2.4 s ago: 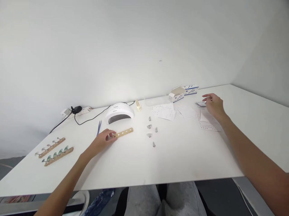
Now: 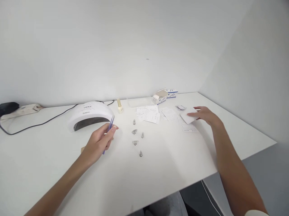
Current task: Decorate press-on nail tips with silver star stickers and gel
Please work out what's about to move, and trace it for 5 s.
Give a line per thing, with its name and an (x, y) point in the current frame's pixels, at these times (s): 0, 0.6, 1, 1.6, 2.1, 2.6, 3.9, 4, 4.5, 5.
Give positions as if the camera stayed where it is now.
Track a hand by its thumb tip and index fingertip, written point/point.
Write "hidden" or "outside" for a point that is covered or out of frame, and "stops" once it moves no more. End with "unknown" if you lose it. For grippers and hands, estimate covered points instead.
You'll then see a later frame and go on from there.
purple tweezers: (109, 133) (110, 133) (114, 137) (118, 140) (119, 144) (118, 145) (119, 145) (119, 146) (117, 145) (118, 142)
sticker sheet with small silver stars: (189, 118) (131, 125) (131, 131) (134, 122) (134, 121) (134, 123) (132, 127) (132, 126) (135, 121) (151, 121)
left hand: (116, 128)/(116, 132) (120, 132)/(117, 137) (123, 136)/(115, 146) (120, 140)/(124, 138) (122, 142)/(125, 143) (122, 142)/(124, 144) (122, 143)/(125, 146) (122, 142)/(125, 145) (123, 141)/(125, 145) (125, 140)/(125, 142)
right hand: (187, 114)/(193, 108) (135, 124)/(132, 123) (135, 131)/(143, 141) (136, 130)/(140, 138) (136, 130)/(140, 138) (136, 130)/(141, 139) (136, 131)/(140, 140) (136, 132)/(140, 140) (134, 131)/(142, 142) (154, 123)/(160, 130)

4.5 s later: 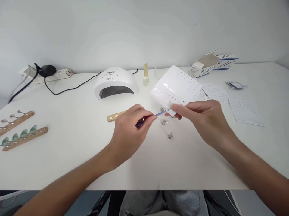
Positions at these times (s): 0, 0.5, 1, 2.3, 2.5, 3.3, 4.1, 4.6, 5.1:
purple tweezers: (145, 121) (147, 117) (144, 113) (151, 118) (150, 118) (157, 132) (157, 135) (157, 132) (155, 131)
sticker sheet with small silver stars: (176, 91) (189, 96) stops
press-on nail tip on small metal stand: (170, 136) (170, 136) (170, 136) (170, 136) (170, 136) (175, 127) (176, 128) (177, 127) (177, 126)
left hand: (153, 116)/(155, 121) (156, 116)/(156, 118) (151, 111)/(151, 114) (155, 117)/(157, 118) (155, 116)/(157, 119) (159, 131)/(163, 132) (161, 134)/(164, 135) (159, 133)/(162, 133) (158, 131)/(160, 132)
right hand: (171, 106)/(180, 122) (193, 100)/(201, 112) (175, 118)/(175, 115) (174, 113)/(175, 113) (179, 115)/(180, 109) (175, 129)/(176, 129) (177, 128)/(176, 128) stops

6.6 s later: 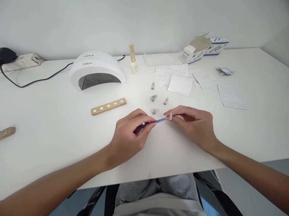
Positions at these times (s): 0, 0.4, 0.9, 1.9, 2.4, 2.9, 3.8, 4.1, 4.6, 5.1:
purple tweezers: (143, 126) (145, 125) (144, 123) (144, 122) (142, 124) (141, 124) (134, 125) (134, 126) (135, 119) (125, 94)
press-on nail tip on small metal stand: (170, 116) (169, 116) (168, 115) (168, 115) (169, 117) (168, 117) (166, 117) (166, 118) (167, 116) (157, 130)
left hand: (152, 123)/(156, 123) (151, 123)/(157, 121) (149, 123)/(154, 120) (149, 123)/(155, 118) (148, 123)/(153, 121) (145, 123)/(151, 120) (143, 123)/(148, 123) (145, 124)/(149, 127) (145, 117)/(149, 116) (140, 102)/(136, 101)
right hand: (171, 116)/(169, 117) (169, 117)/(168, 116) (169, 117)/(168, 116) (171, 116)/(168, 116) (171, 116)/(168, 117) (171, 117)/(167, 118) (172, 118)/(165, 119) (172, 118)/(164, 120) (170, 118)/(167, 118) (160, 132)/(158, 132)

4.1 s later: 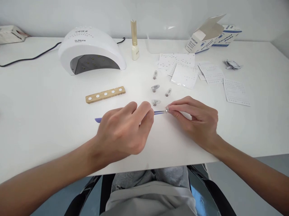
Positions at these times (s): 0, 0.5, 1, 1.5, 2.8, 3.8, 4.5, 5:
purple tweezers: (133, 116) (135, 108) (124, 74) (139, 90) (145, 98) outside outside outside
press-on nail tip on small metal stand: (168, 110) (169, 108) (158, 121) (156, 125) (159, 126) (75, 94) (83, 101) (83, 103)
left hand: (145, 115)/(150, 118) (146, 107)/(151, 106) (142, 85)/(138, 85) (155, 100)/(147, 101) (158, 106)/(152, 106) outside outside outside
right hand: (174, 110)/(166, 111) (172, 110)/(169, 110) (161, 124)/(159, 124) (160, 127)/(157, 127) (160, 129)/(157, 128) (62, 102)/(68, 99) (73, 109)/(82, 102) (73, 110)/(82, 104)

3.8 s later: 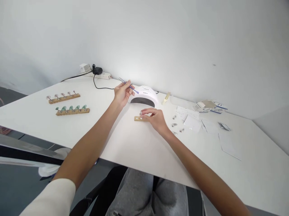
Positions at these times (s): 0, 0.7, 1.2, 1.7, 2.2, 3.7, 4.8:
purple tweezers: (129, 86) (130, 87) (130, 88) (133, 87) (142, 91) (170, 130) (169, 136)
sticker sheet with large silver stars: (182, 113) (182, 113) (182, 113) (182, 112) (182, 112) (177, 124) (174, 125)
press-on nail tip on small metal stand: (141, 114) (137, 118) stops
left hand: (132, 79)/(130, 85) (135, 82)/(131, 86) (135, 83)/(132, 86) (137, 83)/(133, 86) (146, 89)/(143, 91) (176, 126)/(170, 133) (174, 136)/(165, 136)
right hand: (140, 116)/(142, 116) (137, 121)/(138, 118) (137, 121)/(138, 119) (164, 110)/(161, 108) (186, 109)/(186, 107) (186, 130)/(187, 126) (185, 129)/(184, 129)

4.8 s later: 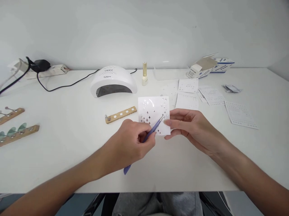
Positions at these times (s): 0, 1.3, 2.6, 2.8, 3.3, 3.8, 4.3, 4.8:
purple tweezers: (145, 139) (146, 146) (147, 120) (147, 120) (145, 118) (139, 109) (142, 110) (138, 109)
sticker sheet with large silver stars: (154, 116) (156, 123) (162, 121) (162, 121) (159, 119) (192, 112) (190, 110) (190, 110)
left hand: (154, 135)/(138, 143) (154, 139)/(137, 145) (145, 119)/(153, 117) (142, 118)/(151, 118) (142, 116)/(149, 119) (147, 111)/(146, 111) (149, 113)/(144, 114) (147, 113)/(143, 113)
right hand: (167, 122)/(168, 120) (167, 114)/(179, 130) (169, 111)/(180, 126) (169, 111)/(180, 127) (171, 112)/(172, 125) (199, 104)/(201, 115) (181, 126)/(181, 126) (165, 128)/(165, 124)

